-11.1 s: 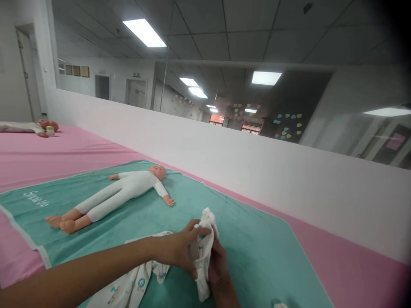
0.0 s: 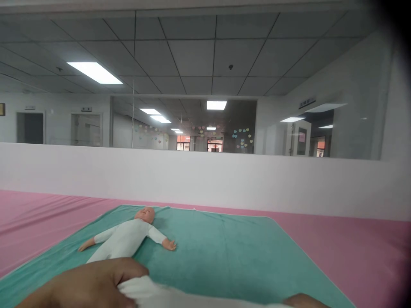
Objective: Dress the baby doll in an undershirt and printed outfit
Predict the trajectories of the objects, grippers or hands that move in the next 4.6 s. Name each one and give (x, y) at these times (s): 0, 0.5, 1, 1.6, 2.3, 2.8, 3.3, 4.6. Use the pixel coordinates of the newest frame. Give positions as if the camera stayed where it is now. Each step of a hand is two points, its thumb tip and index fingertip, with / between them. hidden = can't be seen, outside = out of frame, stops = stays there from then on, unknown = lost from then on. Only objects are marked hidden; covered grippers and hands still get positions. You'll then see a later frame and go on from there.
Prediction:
white long-sleeved baby top with faint print: hidden (213, 279) (209, 275) (204, 281) (207, 307) outside outside (207, 301)

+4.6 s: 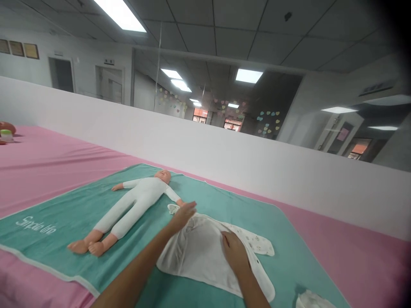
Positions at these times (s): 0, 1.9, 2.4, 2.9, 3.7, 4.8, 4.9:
white long-sleeved baby top with faint print: (211, 251) (189, 248) (189, 248) (190, 249) (194, 250) (189, 244) (188, 248)
baby doll with white cloth body: hidden (228, 247) (234, 247) (230, 245) (227, 245) (212, 243) (212, 243)
right hand: (226, 236)/(221, 233) (248, 251)/(239, 246) (249, 249)/(245, 243) (251, 245)/(257, 246) (191, 222)/(196, 220) (190, 209)/(194, 220) (180, 219)/(187, 224)

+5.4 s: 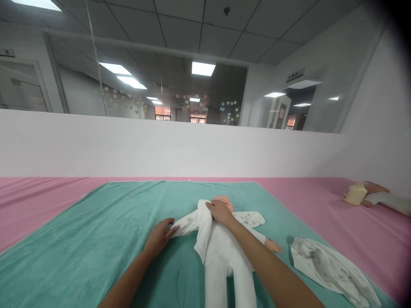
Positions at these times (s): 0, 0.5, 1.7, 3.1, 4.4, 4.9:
white long-sleeved baby top with faint print: (204, 228) (207, 226) (204, 231) (217, 230) (227, 264) (255, 259)
baby doll with white cloth body: (225, 242) (224, 240) (219, 246) (250, 240) (260, 255) (245, 243)
left hand: (176, 227)/(176, 222) (170, 219)/(173, 220) (175, 228)/(178, 222) (217, 247)/(214, 251) (221, 266)/(216, 259) (300, 283)/(296, 285)

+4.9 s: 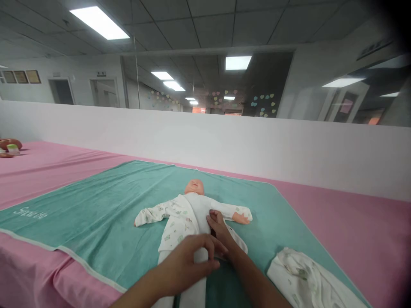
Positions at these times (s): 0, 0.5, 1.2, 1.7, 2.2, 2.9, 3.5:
white long-sleeved baby top with faint print: (180, 221) (180, 224) (184, 206) (213, 235) (216, 230) (209, 212) (190, 216)
baby doll with white cloth body: (195, 216) (197, 218) (193, 217) (189, 214) (184, 209) (186, 220) (184, 224)
left hand: (217, 260)/(211, 260) (204, 210)/(206, 201) (228, 216)/(231, 213) (215, 209)/(222, 207) (215, 210)/(216, 208) (212, 195)/(214, 194) (187, 193)/(189, 196)
right hand: (210, 217)/(210, 212) (209, 225)/(208, 209) (209, 228)/(201, 216) (221, 221)/(225, 218) (234, 207)/(234, 209) (218, 221)/(211, 203) (209, 232)/(206, 205)

